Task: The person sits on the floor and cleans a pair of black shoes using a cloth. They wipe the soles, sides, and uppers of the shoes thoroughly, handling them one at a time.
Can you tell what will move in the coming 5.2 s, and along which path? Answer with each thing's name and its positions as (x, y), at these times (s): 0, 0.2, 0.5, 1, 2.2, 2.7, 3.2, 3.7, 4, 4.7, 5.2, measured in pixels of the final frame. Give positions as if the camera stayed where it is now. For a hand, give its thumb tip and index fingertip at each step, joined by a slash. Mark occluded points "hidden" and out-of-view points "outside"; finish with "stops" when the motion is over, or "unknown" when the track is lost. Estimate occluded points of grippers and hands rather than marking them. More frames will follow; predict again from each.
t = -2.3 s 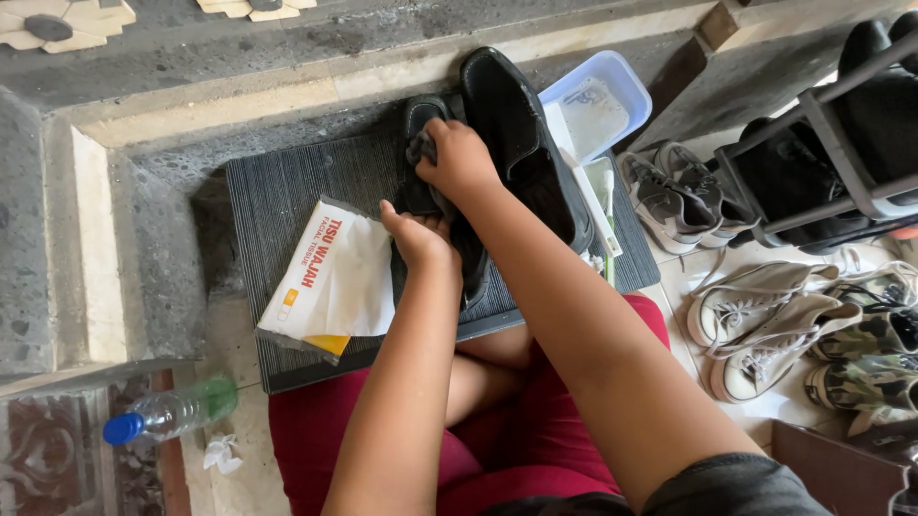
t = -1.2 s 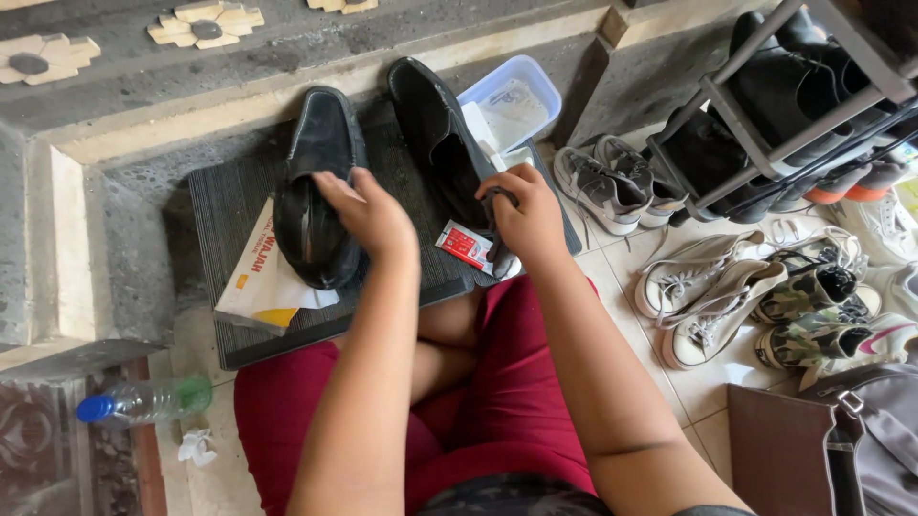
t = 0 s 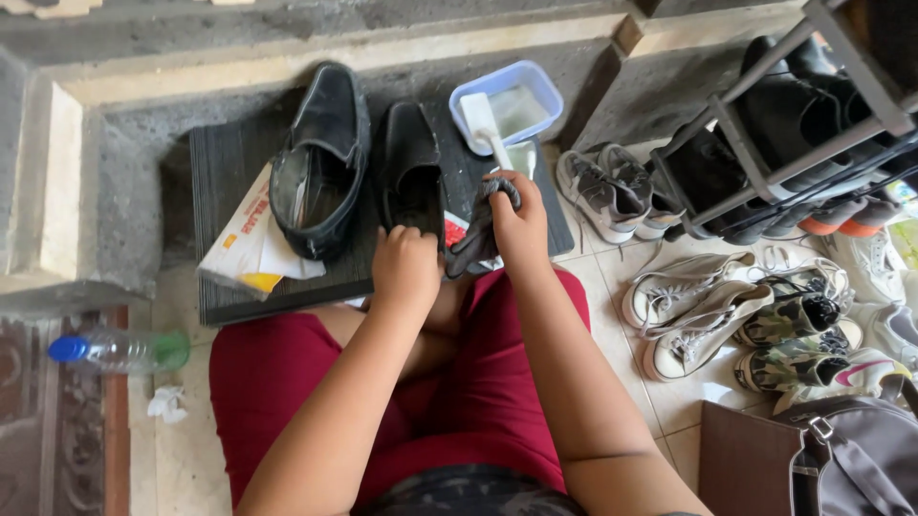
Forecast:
black leather loafer: (412, 179) (405, 188) (402, 191) (394, 197) (393, 190) (392, 186) (390, 182) (387, 182) (394, 188) (378, 170) (391, 191)
dark grey cloth: (480, 229) (478, 223) (478, 228) (415, 193) (428, 170) (412, 101) (427, 146) (407, 106) (389, 111) (438, 141) (385, 137)
left hand: (439, 257)/(428, 254) (432, 245)/(418, 262) (429, 170)/(408, 194) (396, 185)/(392, 185) (398, 179)/(397, 184) (401, 179)/(404, 185) (402, 177)/(407, 184) (394, 174)/(398, 183) (398, 175)/(399, 183) (412, 186)/(386, 165) (452, 232)/(415, 198)
right hand: (499, 194)/(486, 174) (491, 195)/(494, 181) (484, 196)/(502, 185) (411, 173)/(409, 158) (419, 169)/(434, 166) (402, 99)/(418, 97) (418, 140)/(432, 150) (399, 103)/(418, 106) (385, 115)/(397, 102) (454, 98)/(449, 103) (391, 150)/(391, 114)

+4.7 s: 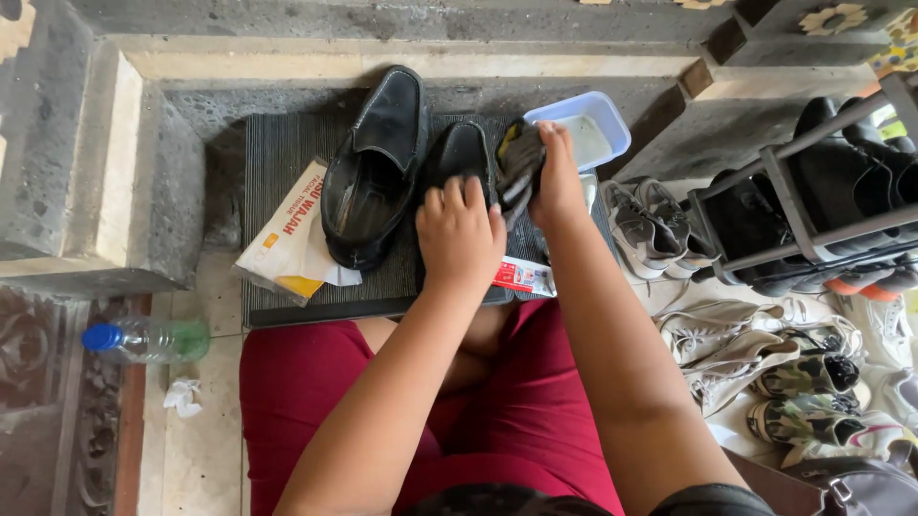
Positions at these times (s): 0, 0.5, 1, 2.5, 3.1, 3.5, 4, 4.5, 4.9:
black leather loafer: (462, 193) (452, 209) (460, 209) (460, 209) (454, 204) (447, 201) (451, 207) (448, 203) (457, 200)
dark grey cloth: (518, 169) (449, 151) (444, 201) (449, 194) (456, 137) (474, 118) (451, 152) (463, 130) (451, 170)
left hand: (494, 214)/(472, 190) (507, 258)/(474, 219) (498, 256)/(486, 248) (496, 246)/(481, 229) (481, 248)/(475, 217) (476, 249)/(472, 216) (478, 246)/(472, 219) (478, 251)/(471, 222) (483, 233)/(486, 235)
right hand: (545, 130)/(534, 132) (453, 166)/(459, 130) (445, 231)/(446, 181) (448, 205)/(448, 191) (457, 157)/(456, 138) (469, 134)/(484, 110) (449, 169)/(452, 151) (474, 142)/(470, 123) (453, 180)/(449, 161)

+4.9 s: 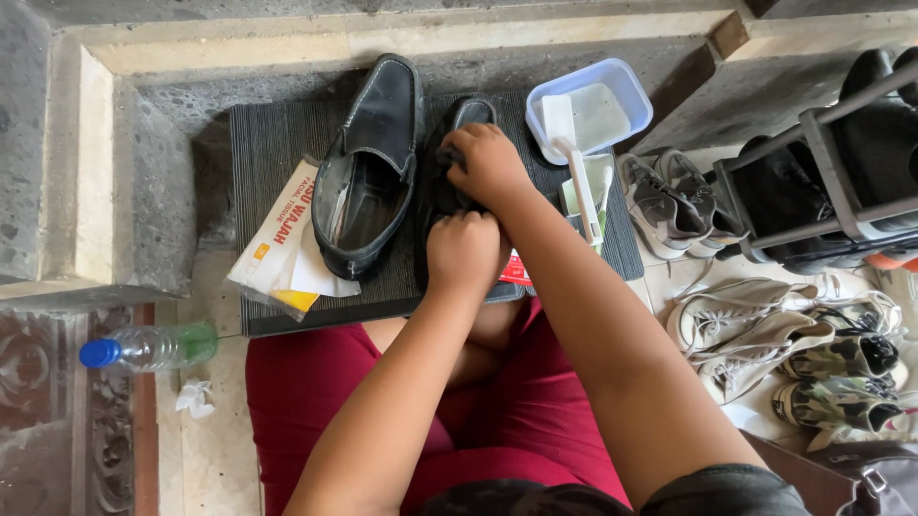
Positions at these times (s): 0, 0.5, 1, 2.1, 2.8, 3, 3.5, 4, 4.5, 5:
black leather loafer: (456, 195) (465, 197) (459, 189) (466, 179) (459, 181) (461, 186) (468, 181) (458, 185) (466, 179) (470, 175)
dark grey cloth: (449, 158) (463, 197) (464, 112) (503, 118) (464, 125) (455, 158) (500, 119) (471, 158) (486, 190) (559, 209)
left hand: (486, 230)/(489, 231) (490, 234)/(486, 238) (487, 228)/(481, 240) (484, 222)/(469, 226) (482, 224)/(468, 208) (484, 223)/(465, 214) (486, 222)/(466, 200) (485, 225)/(465, 210) (487, 231)/(467, 209) (498, 219)/(482, 220)
right hand: (452, 169)/(447, 147) (454, 201)/(438, 190) (472, 127)/(463, 101) (511, 98)/(488, 85) (467, 141)/(458, 110) (461, 163)/(443, 147) (504, 100)/(493, 81) (471, 160)/(464, 136) (500, 178)/(492, 156) (584, 199)/(586, 171)

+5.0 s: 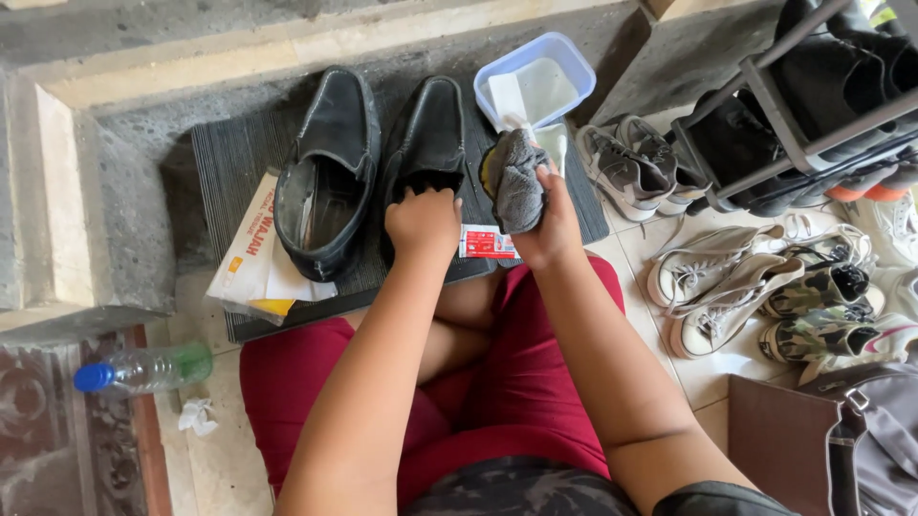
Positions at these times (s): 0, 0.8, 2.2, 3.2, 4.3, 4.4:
dark grey cloth: (514, 181) (433, 203) (379, 27) (434, 223) (435, 214) (435, 214)
left hand: (459, 198)/(445, 203) (409, 214)/(426, 201) (472, 252)/(417, 208) (447, 246)/(422, 208) (442, 238)/(429, 227) (443, 238)/(429, 230)
right hand: (535, 167)/(533, 141) (427, 224)/(431, 192) (382, 35)/(384, 10) (446, 245)/(437, 224) (448, 233)/(437, 217) (448, 234)/(437, 217)

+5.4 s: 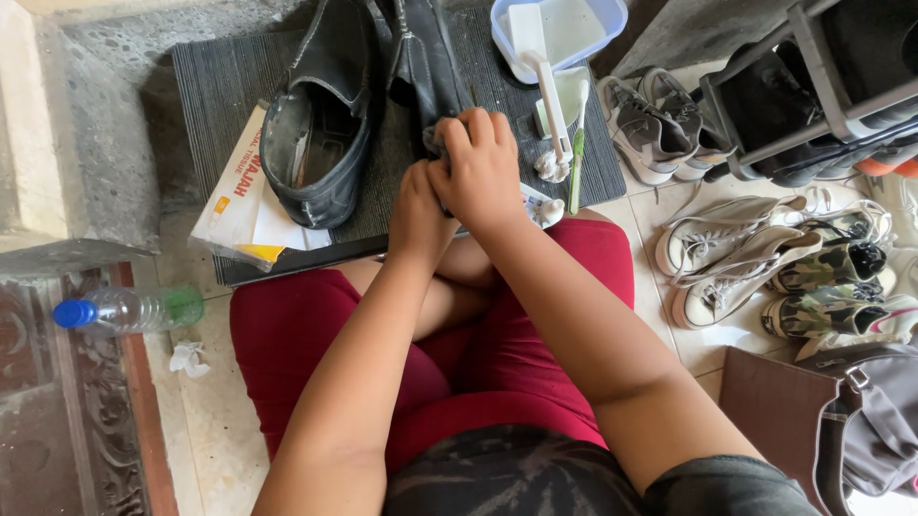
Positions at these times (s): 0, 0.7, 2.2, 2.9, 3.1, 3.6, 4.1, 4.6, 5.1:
black leather loafer: (432, 89) (418, 80) (418, 82) (421, 89) (420, 87) (418, 88) (428, 86) (416, 74) (415, 84)
dark grey cloth: (435, 140) outside (442, 125) (448, 162) (447, 160) (457, 160) (468, 151) (435, 85) (443, 147)
left hand: (461, 196)/(438, 168) (471, 192)/(427, 169) (482, 198)/(427, 175) (441, 207)/(435, 173) (439, 207)/(435, 174) (445, 202)/(432, 169) (465, 195)/(423, 157) (476, 196)/(436, 188) (466, 192)/(436, 184)
right hand: (450, 161)/(446, 141) outside (445, 127)/(442, 107) (453, 171)/(450, 161) (453, 169)/(450, 158) (463, 162)/(455, 150) (470, 148)/(466, 136) (434, 82)/(432, 63) (449, 146)/(443, 130)

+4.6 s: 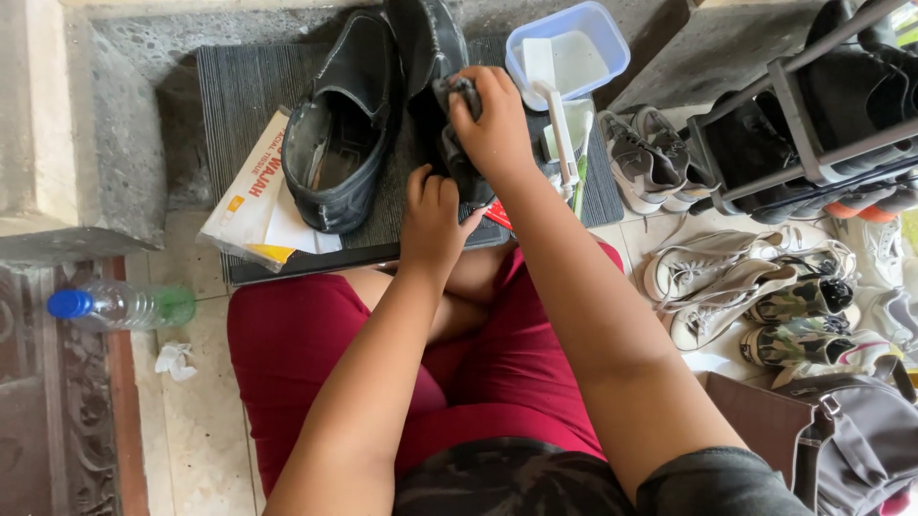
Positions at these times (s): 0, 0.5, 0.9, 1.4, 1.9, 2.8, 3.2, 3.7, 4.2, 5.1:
black leather loafer: (439, 89) (437, 98) (435, 89) (448, 102) (444, 105) (463, 116) (448, 124) (456, 120) (465, 117) (473, 101)
dark grey cloth: (458, 100) (462, 158) (449, 101) (481, 165) (476, 193) (492, 224) (473, 229) (475, 237) (439, 234) (457, 143)
left hand: (486, 208)/(450, 198) (477, 204)/(450, 194) (486, 207)/(450, 196) (477, 208)/(451, 195) (444, 191)/(447, 190) (471, 186)/(491, 169) (446, 231)/(419, 165) (428, 213)/(411, 155) (416, 196)/(405, 158) (466, 214)/(443, 157)
right hand: (458, 97)/(457, 80) (468, 158)/(464, 142) (458, 96)/(457, 77) (485, 170)/(488, 154) (475, 206)/(482, 193) (491, 209)/(497, 188) (471, 225)/(467, 172) (464, 230)/(464, 192) (441, 244)/(439, 218) (459, 148)/(465, 126)

